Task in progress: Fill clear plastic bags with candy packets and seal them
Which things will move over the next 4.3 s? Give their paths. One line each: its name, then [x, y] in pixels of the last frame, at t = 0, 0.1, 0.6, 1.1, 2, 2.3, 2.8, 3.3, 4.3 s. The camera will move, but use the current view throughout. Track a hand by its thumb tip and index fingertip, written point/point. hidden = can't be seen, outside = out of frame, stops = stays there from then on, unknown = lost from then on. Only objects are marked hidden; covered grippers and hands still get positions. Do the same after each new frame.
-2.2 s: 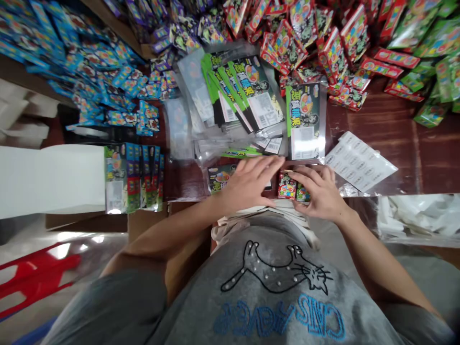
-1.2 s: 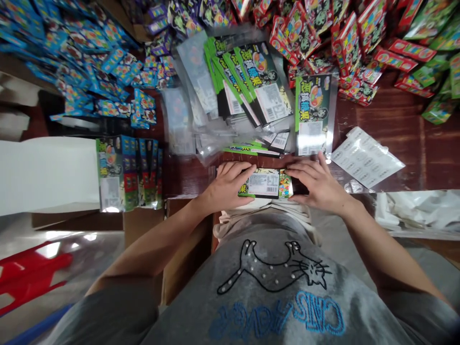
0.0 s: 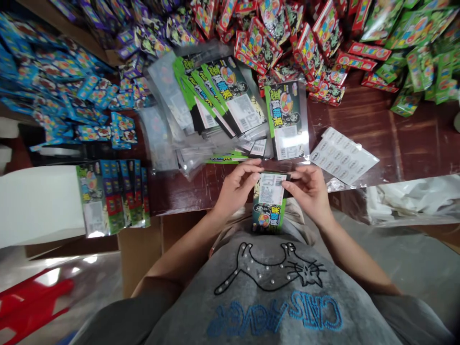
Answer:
clear bag with green-black printed card: [270, 201] [270, 201] [273, 206] [281, 208] [301, 202] [291, 207] [273, 215] [245, 176] [258, 209]
left hand: [259, 175]/[260, 173] [262, 173]/[260, 172] [271, 180]/[268, 178] [282, 183]/[279, 179] [318, 177]/[318, 177] [296, 183]/[296, 180] [280, 194]/[277, 184] [221, 194]/[205, 169] [247, 200]/[237, 181]
right hand: [284, 185]/[292, 170] [286, 184]/[293, 172] [287, 188]/[286, 181] [302, 186]/[297, 188] [365, 150]/[368, 144] [317, 184]/[316, 162] [288, 186]/[281, 163] [280, 185]/[301, 157] [275, 188]/[303, 154]

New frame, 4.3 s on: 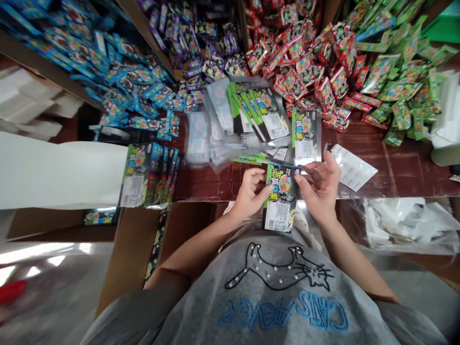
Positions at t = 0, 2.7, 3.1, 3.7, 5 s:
clear bag with green-black printed card: [281, 197] [133, 178] [136, 186] [184, 186] hidden
stack of filled candy bags: [149, 175] [144, 178] [147, 187] [199, 195] [182, 194]
right hand: [297, 181]/[324, 153] [134, 147]/[136, 147] [139, 158]/[155, 161] [192, 166]/[189, 166] [204, 194]/[175, 176]

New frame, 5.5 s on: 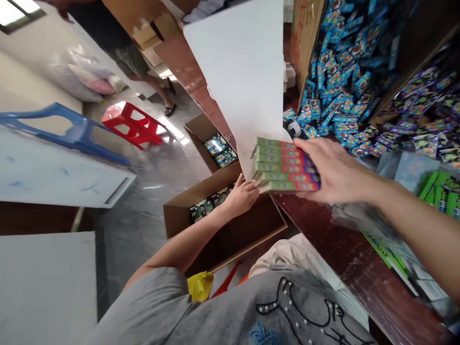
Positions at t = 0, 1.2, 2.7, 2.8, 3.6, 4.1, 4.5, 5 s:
clear bag with green-black printed card: outside outside [401, 294] [405, 293] [411, 291] [362, 250] [368, 253] [368, 253]
stack of filled candy bags: [286, 166] [256, 153] [264, 150] stops
white display box with lid: [248, 115] [258, 138] [252, 139] stops
right hand: [295, 192]/[290, 145] [292, 165]/[291, 138] [419, 294]/[417, 284] [418, 292]/[430, 278] [446, 309]/[439, 290] [376, 240]/[378, 244] [406, 171]/[406, 165] outside

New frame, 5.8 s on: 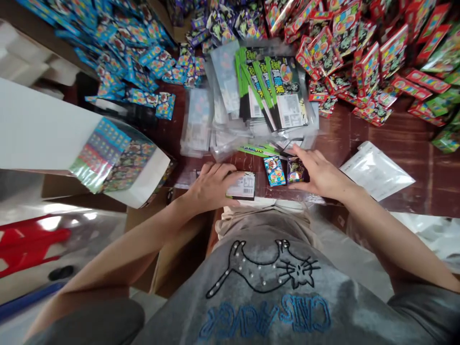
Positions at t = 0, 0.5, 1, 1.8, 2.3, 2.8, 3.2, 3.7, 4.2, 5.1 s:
clear bag with green-black printed card: [226, 185] [231, 184] [242, 180] [267, 175] [278, 183] stops
blue candy packet: [275, 172] [273, 175] [273, 181] hidden hidden hidden hidden hidden hidden hidden
purple candy packet: [296, 171] [287, 178] [287, 183] [285, 178] hidden hidden hidden hidden hidden hidden
red candy packet: hidden hidden hidden hidden hidden [321, 173] [315, 191] [293, 173] [312, 188] [300, 180]
green candy packet: hidden hidden hidden hidden hidden [355, 175] [335, 165] [319, 174] [334, 172] [316, 184]
left hand: [238, 199]/[244, 175] [242, 202]/[239, 171] [251, 197]/[255, 169] [259, 194]/[263, 167] [368, 62]/[380, 58] [307, 160]/[328, 163] [299, 179]/[326, 173] [291, 190]/[298, 154] [305, 195]/[318, 177] [296, 191]/[312, 157]
right hand: [288, 186]/[287, 145] [274, 189]/[276, 162] [283, 201]/[279, 170] [281, 195]/[284, 164] [457, 132]/outside [357, 190]/[360, 176] [306, 218]/[329, 161] [316, 191]/[329, 164] [323, 190]/[318, 173] [304, 198]/[312, 159]

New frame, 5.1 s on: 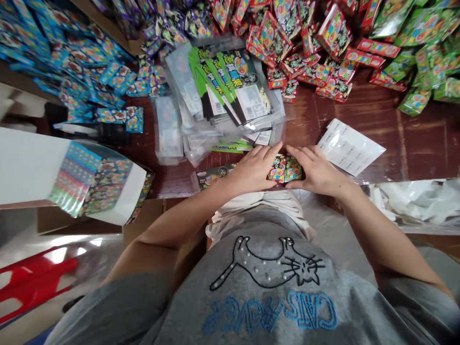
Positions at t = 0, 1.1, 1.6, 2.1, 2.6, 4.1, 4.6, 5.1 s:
clear bag with green-black printed card: [224, 177] [231, 179] [239, 177] [257, 169] [277, 193] [286, 170] stops
white sticker sheet: [351, 148] [351, 148] [351, 148] [351, 148] [351, 148] [341, 148] [345, 137] [345, 141]
red candy packet: [277, 169] [269, 179] hidden hidden hidden hidden hidden hidden
green candy packet: [293, 170] [284, 184] [274, 175] hidden hidden hidden hidden hidden
left hand: [276, 180]/[284, 144] [241, 194]/[243, 163] [247, 192]/[251, 163] [267, 185]/[253, 146] [276, 183]/[271, 159] [312, 135]/[316, 125] [339, 111]/[339, 114] [342, 113]/[340, 119]
right hand: [285, 186]/[284, 146] [273, 195]/[266, 162] [278, 192]/[270, 176] [275, 179]/[274, 155] [292, 173]/[292, 162] [332, 126]/[341, 125] [352, 118]/[353, 120] [351, 111]/[365, 92]

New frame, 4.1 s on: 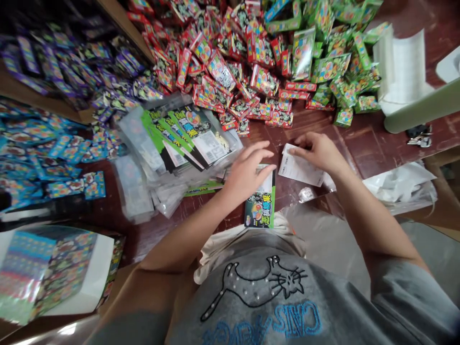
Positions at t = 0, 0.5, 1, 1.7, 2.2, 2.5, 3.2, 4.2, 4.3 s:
clear bag with green-black printed card: [260, 201] [260, 201] [260, 201] [266, 217] [257, 233] [253, 237] [238, 235] [238, 254] [237, 256]
white sticker sheet: [302, 166] [298, 160] [300, 163] [293, 181] stops
left hand: [271, 165]/[272, 157] [288, 139]/[290, 141] [292, 139]/[292, 143] [263, 198]/[259, 189] [251, 211]/[252, 203] [249, 216]/[248, 203] [231, 234]/[223, 219] [229, 228]/[229, 224] [229, 226]/[229, 224]
right hand: [288, 149]/[296, 145] [297, 147]/[301, 144] [295, 140]/[301, 123] [280, 171]/[286, 149] [256, 208]/[248, 181] [257, 207]/[236, 190] [248, 215]/[263, 181] [248, 227]/[252, 186] [245, 228]/[251, 184]

